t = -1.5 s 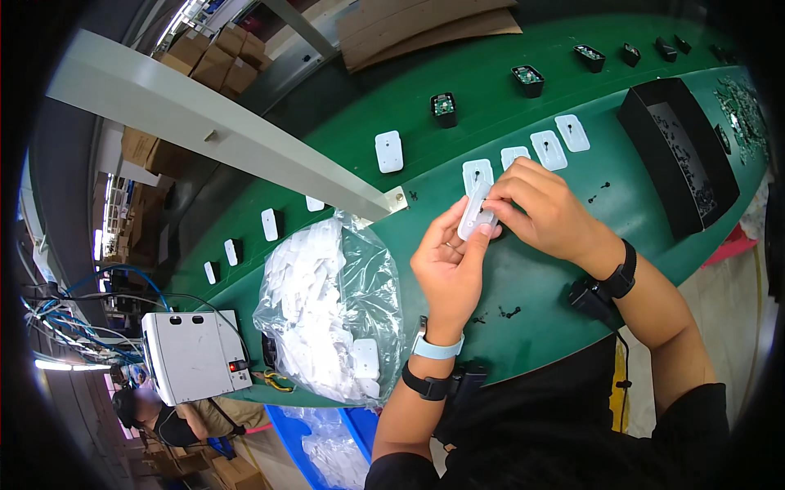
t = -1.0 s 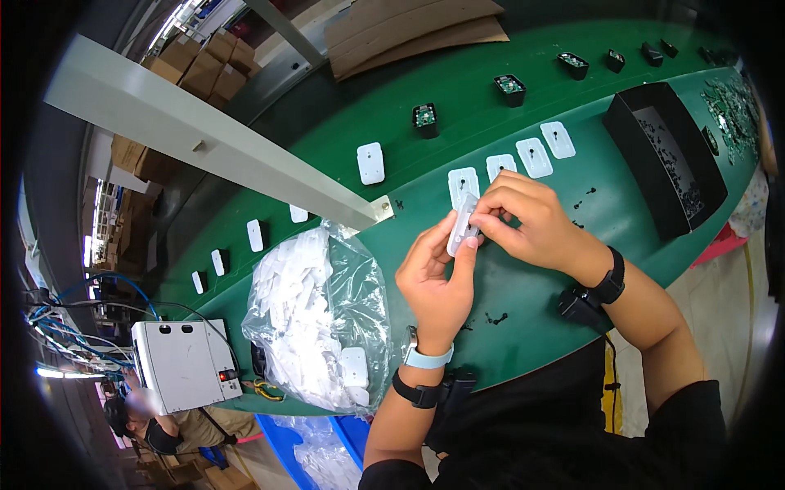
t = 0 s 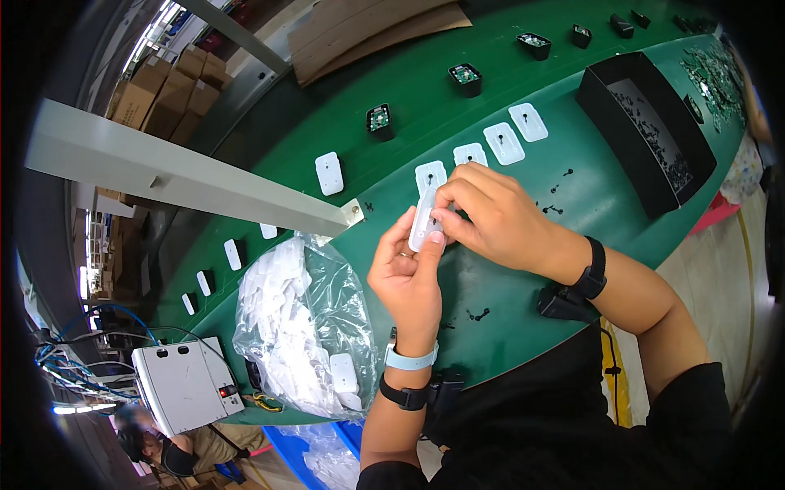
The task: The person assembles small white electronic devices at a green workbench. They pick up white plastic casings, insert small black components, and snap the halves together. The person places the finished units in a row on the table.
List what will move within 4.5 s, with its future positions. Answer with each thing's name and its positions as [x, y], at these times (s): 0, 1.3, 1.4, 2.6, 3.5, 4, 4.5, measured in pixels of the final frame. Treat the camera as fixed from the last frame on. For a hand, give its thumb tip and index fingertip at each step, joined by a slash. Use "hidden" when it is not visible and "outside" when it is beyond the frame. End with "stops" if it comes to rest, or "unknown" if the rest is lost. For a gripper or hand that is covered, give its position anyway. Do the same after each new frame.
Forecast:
white plastic cover: [424, 219] [358, 219] [359, 217] [401, 212] [411, 208] [413, 213] [419, 219]
black housing with circuit board: [380, 121] [380, 121] [378, 123] [443, 194] [432, 206] [434, 209] [440, 210]
small black button insert: [433, 220] [361, 212] [362, 210] [401, 207] hidden hidden hidden
left hand: [436, 234]/[413, 207] [362, 217]/[356, 203] [364, 216]/[357, 202] [383, 217]/[397, 190] [426, 227]/[410, 196] [436, 234]/[409, 196] [445, 241]/[419, 206]
right hand: [443, 215]/[452, 207] [374, 138]/[372, 114] [371, 144]/[370, 118] [442, 182]/[431, 163] [433, 207]/[425, 179] [437, 215]/[427, 191] [445, 221]/[434, 203]

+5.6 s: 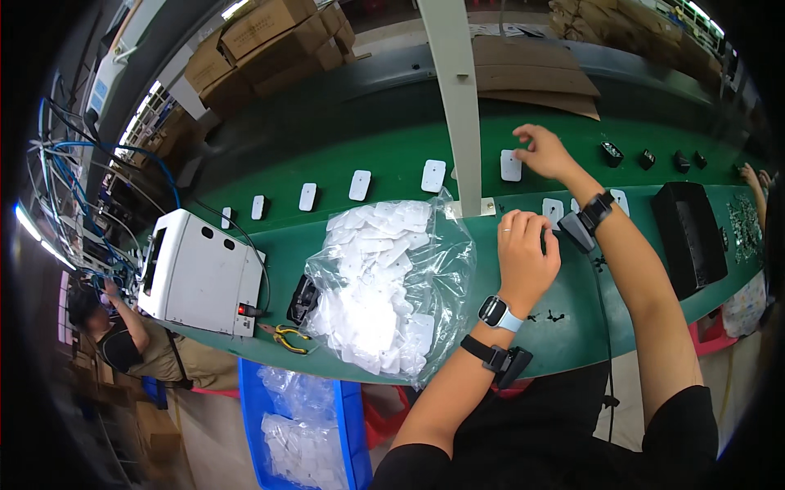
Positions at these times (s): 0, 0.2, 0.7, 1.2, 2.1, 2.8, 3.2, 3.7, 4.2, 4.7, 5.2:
white plastic cover: hidden hidden hidden [434, 247] [502, 224] [545, 226] [548, 227] [543, 232] [515, 212] [502, 206] [512, 212]
black housing with circuit board: [573, 156] [573, 156] [573, 156] [573, 156] [573, 156] [573, 156] [573, 156] [573, 156] [573, 156] [528, 154] [567, 229]
small black button insert: hidden hidden hidden hidden hidden [553, 226] [550, 230] [546, 234] [517, 209] [503, 201] [512, 208]
left hand: [547, 230]/[546, 226] [534, 234]/[532, 229] [401, 255]/[397, 243] [438, 242]/[430, 244] [500, 218]/[503, 209] [551, 237]/[547, 219] [554, 242]/[548, 222] [543, 236]/[544, 227] [512, 212]/[514, 208] [501, 206]/[504, 199] [493, 210]/[510, 207]
right hand: [517, 152]/[518, 137] [543, 202]/[543, 198] [547, 254]/[548, 257] [544, 295]/[536, 291] [532, 309]/[532, 305] [560, 231]/[566, 226] [559, 231]/[566, 225] [552, 238]/[549, 232] [583, 198]/[584, 188] [526, 161]/[528, 148] [569, 245]/[558, 223]

